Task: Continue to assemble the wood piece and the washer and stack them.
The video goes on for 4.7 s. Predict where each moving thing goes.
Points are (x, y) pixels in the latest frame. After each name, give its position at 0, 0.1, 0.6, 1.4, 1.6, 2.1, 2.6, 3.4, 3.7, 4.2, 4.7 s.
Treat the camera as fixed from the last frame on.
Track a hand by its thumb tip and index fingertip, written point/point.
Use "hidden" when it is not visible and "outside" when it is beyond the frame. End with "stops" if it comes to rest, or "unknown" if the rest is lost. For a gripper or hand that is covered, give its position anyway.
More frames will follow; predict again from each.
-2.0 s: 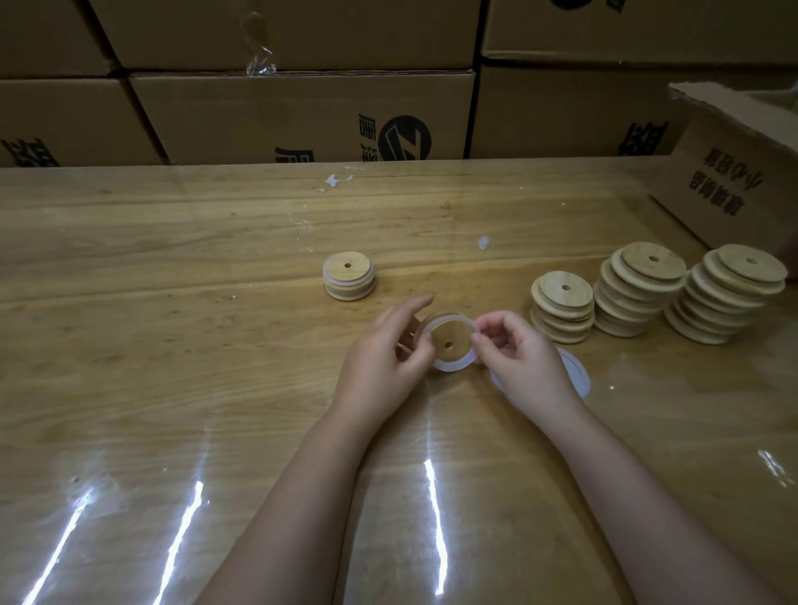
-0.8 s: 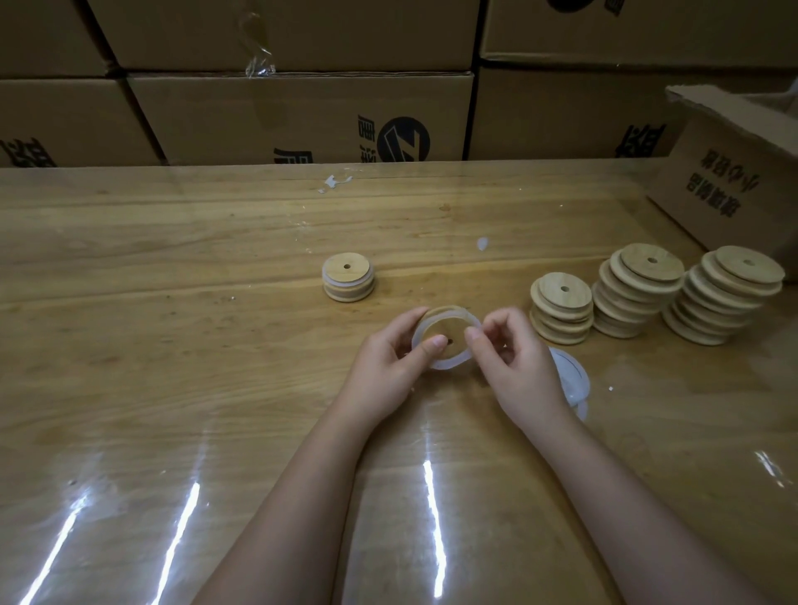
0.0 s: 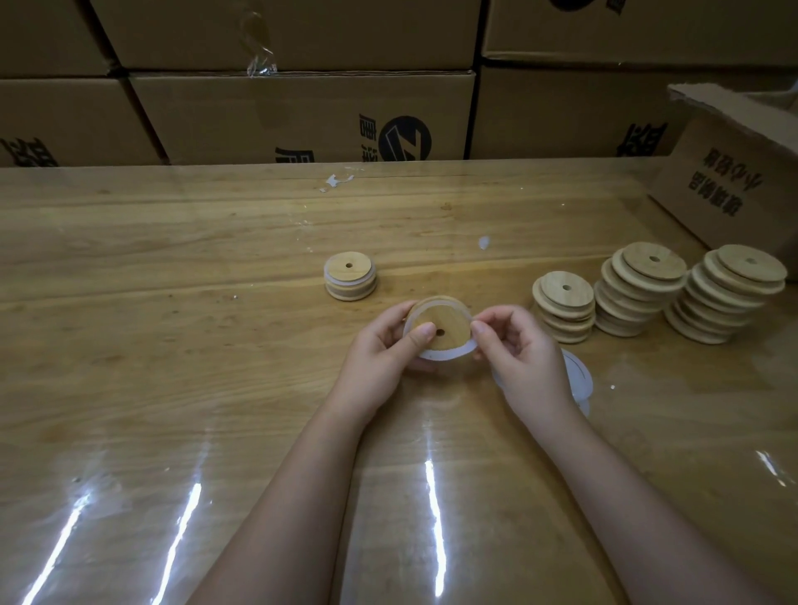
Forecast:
round wooden lid with hole: (439, 327) (436, 326) (435, 322) (434, 329) (437, 331) (438, 328) (438, 326) (426, 321) (421, 322) (412, 315) (434, 328)
translucent white ring washer: (440, 329) (436, 329) (436, 326) (438, 334) (442, 336) (442, 333) (447, 331) (432, 325) (426, 326) (417, 317) (434, 327)
left hand: (429, 328)/(437, 306) (426, 326)/(436, 305) (429, 321)/(432, 300) (440, 344)/(432, 318) (449, 331)/(442, 315) (440, 330)/(442, 311) (439, 328)/(444, 311) (423, 317)/(428, 304) (417, 309)/(424, 310) (408, 304)/(416, 304) (435, 347)/(421, 323)
right hand: (471, 325)/(475, 323) (468, 327)/(477, 324) (456, 336)/(464, 312) (457, 334)/(469, 338) (461, 331)/(472, 332) (464, 329)/(473, 331) (477, 316)/(483, 323) (450, 337)/(455, 339) (451, 336)/(448, 339) (433, 350)/(440, 368) (468, 330)/(470, 324)

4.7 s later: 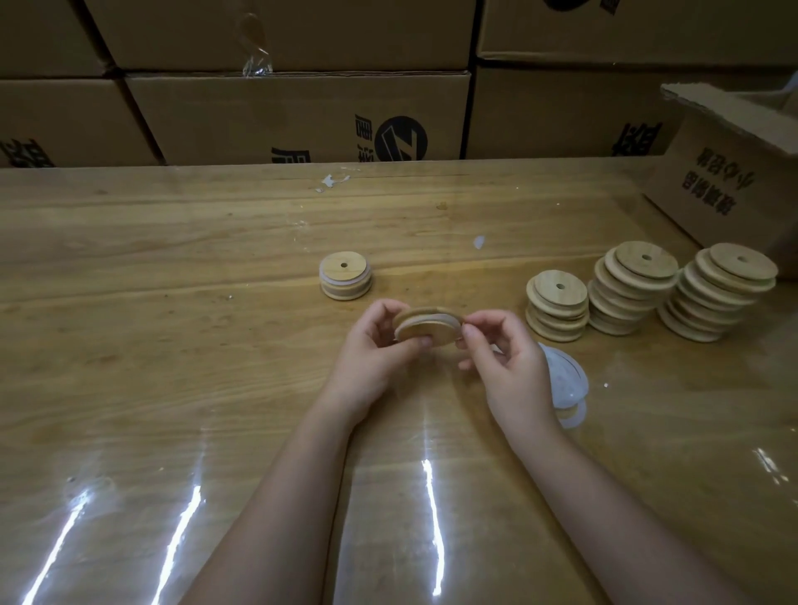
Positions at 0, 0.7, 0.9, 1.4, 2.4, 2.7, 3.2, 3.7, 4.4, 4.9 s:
round wooden lid with hole: (428, 327) (429, 324) (427, 326) (432, 322) (374, 295) (325, 247) (343, 262) stops
translucent white ring washer: (428, 326) (429, 324) (427, 326) (432, 325) (375, 298) (327, 250) (343, 264) stops
left hand: (430, 345)/(415, 321) (433, 340)/(424, 312) (425, 324)/(417, 291) (445, 360)/(423, 296) (397, 314)/(356, 270) (349, 257)/(304, 228) (366, 286)/(312, 245) (358, 276)/(312, 250) (415, 327)/(428, 322) (417, 343)/(431, 343)
right hand: (462, 328)/(463, 322) (460, 328)/(462, 321) (453, 330)/(460, 310) (452, 329)/(455, 305) (446, 334)/(446, 309) (447, 334)/(439, 320) (450, 330)/(443, 314) (448, 333)/(442, 319) (462, 325)/(450, 324) (548, 321)/(559, 279)

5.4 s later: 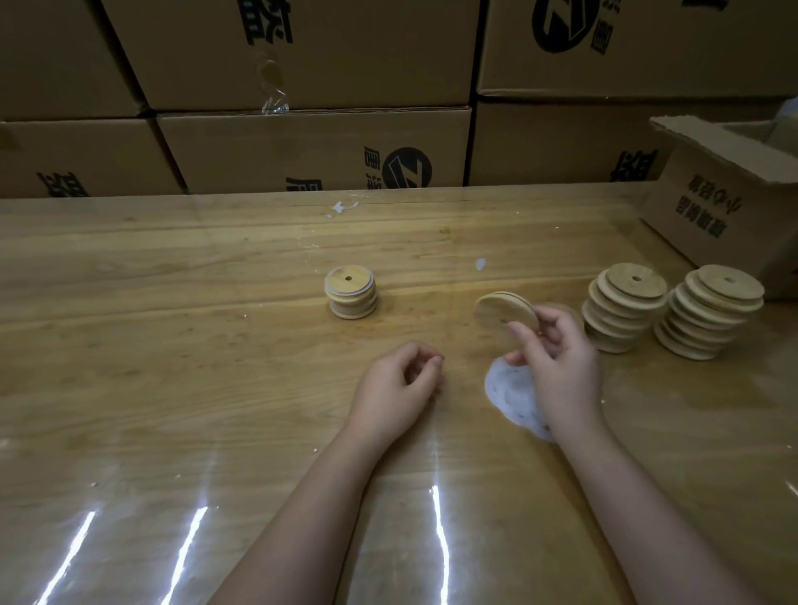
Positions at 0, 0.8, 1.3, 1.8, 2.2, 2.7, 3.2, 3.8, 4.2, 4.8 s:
round wooden lid with hole: (507, 314) (441, 346) (431, 342) (426, 335) (424, 335) (418, 331) (419, 335) (447, 358) (451, 360) (456, 361)
translucent white ring washer: hidden hidden hidden hidden (528, 376) (512, 332) (500, 361) (461, 360) stops
left hand: (436, 359)/(444, 367) (410, 330)/(434, 356) (421, 340)/(427, 342) (424, 343)/(421, 329) (421, 342)/(418, 328) (415, 334)/(416, 319) (417, 337)/(421, 332) (444, 361)/(450, 348) (447, 353)/(456, 348) (444, 358)/(453, 338)
right hand: (512, 324)/(521, 311) (464, 371)/(449, 349) (454, 365)/(441, 346) (546, 374)/(514, 364) (534, 360)/(524, 359) (528, 329)/(523, 325) (495, 353)/(488, 350) (476, 348)/(479, 349) (472, 353)/(477, 353) (479, 347)/(477, 349)

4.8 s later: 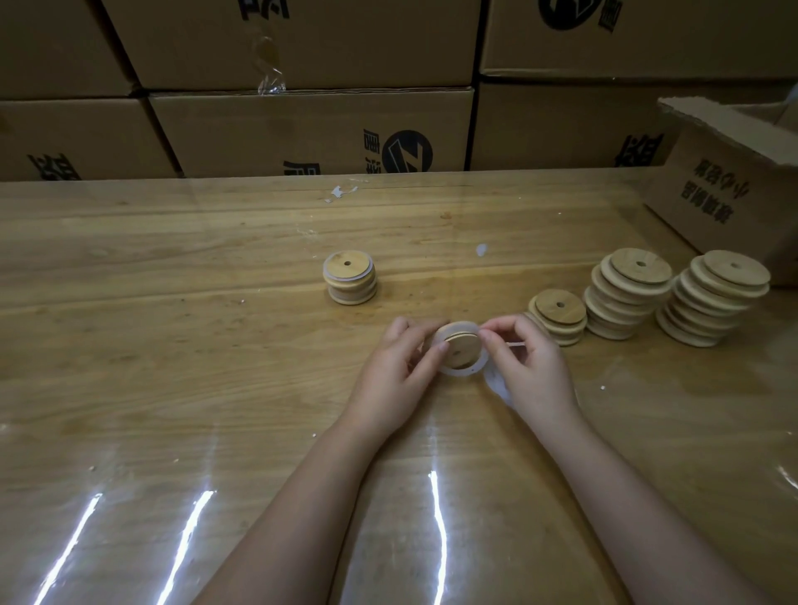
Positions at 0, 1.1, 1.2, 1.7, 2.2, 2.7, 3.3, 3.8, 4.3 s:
left hand: (445, 344)/(453, 323) (424, 339)/(428, 342) (423, 339)/(427, 343) (422, 336)/(424, 344) (423, 343)/(425, 347) (418, 343)/(419, 349) (419, 347)/(421, 347) (419, 347)/(419, 351) (420, 354)/(419, 352)
right hand: (480, 333)/(478, 334) (483, 335)/(478, 338) (483, 337)/(478, 340) (484, 336)/(477, 343) (485, 340)/(479, 343) (480, 343)/(480, 351) stops

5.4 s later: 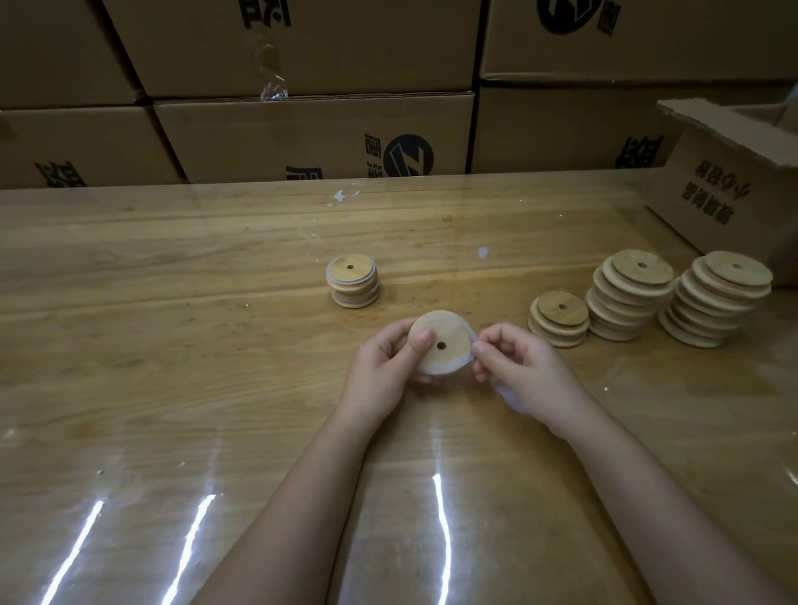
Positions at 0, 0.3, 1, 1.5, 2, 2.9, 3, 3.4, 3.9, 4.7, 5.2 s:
translucent white ring washer: (445, 346) (438, 344) (435, 342) (438, 343) (442, 343) (439, 348) (438, 349) (441, 352) (447, 356) (428, 340) (432, 344)
left hand: (428, 332)/(440, 324) (420, 328)/(432, 322) (441, 354)/(431, 331) (443, 360)/(439, 331) (441, 357)/(440, 326) (438, 357)/(436, 332) (438, 358)/(440, 335) (448, 365)/(447, 339) (444, 360)/(444, 328) (431, 352)/(415, 320) (433, 361)/(433, 336)
right hand: (471, 347)/(470, 355) (463, 351)/(463, 358) (455, 350)/(467, 359) (463, 351)/(468, 351) (473, 352)/(476, 352) (474, 359)/(470, 354) (466, 355)/(468, 352) (466, 352)/(469, 350) (476, 347)/(478, 349) (455, 360)/(459, 359) (465, 348)/(462, 341)

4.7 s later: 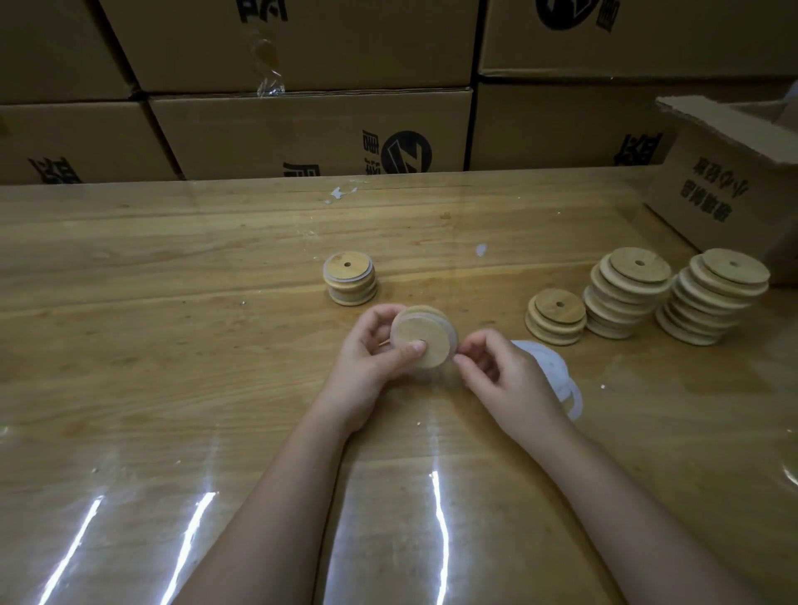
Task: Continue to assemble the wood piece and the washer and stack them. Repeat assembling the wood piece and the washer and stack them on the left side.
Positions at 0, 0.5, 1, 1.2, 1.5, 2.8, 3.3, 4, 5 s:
round wooden lid with hole: (423, 337) (428, 341) (430, 347) (434, 345) (432, 347) (429, 344) (437, 334) (419, 323) (345, 260)
translucent white ring washer: (425, 338) (429, 342) (431, 350) (434, 348) (432, 349) (430, 346) (437, 334) (419, 327) (345, 263)
left hand: (428, 349)/(413, 317) (430, 359)/(430, 334) (430, 360)/(443, 337) (434, 359)/(439, 339) (434, 358)/(440, 338) (417, 360)/(429, 334) (438, 351)/(435, 322) (398, 320)/(404, 316) (323, 257)/(317, 269)
right hand: (453, 357)/(456, 357) (462, 346)/(459, 339) (461, 348)/(462, 345) (466, 349)/(466, 348) (463, 347)/(464, 345) (467, 348)/(465, 347) (459, 351)/(463, 321) (476, 336)/(466, 324) (482, 335)/(472, 331)

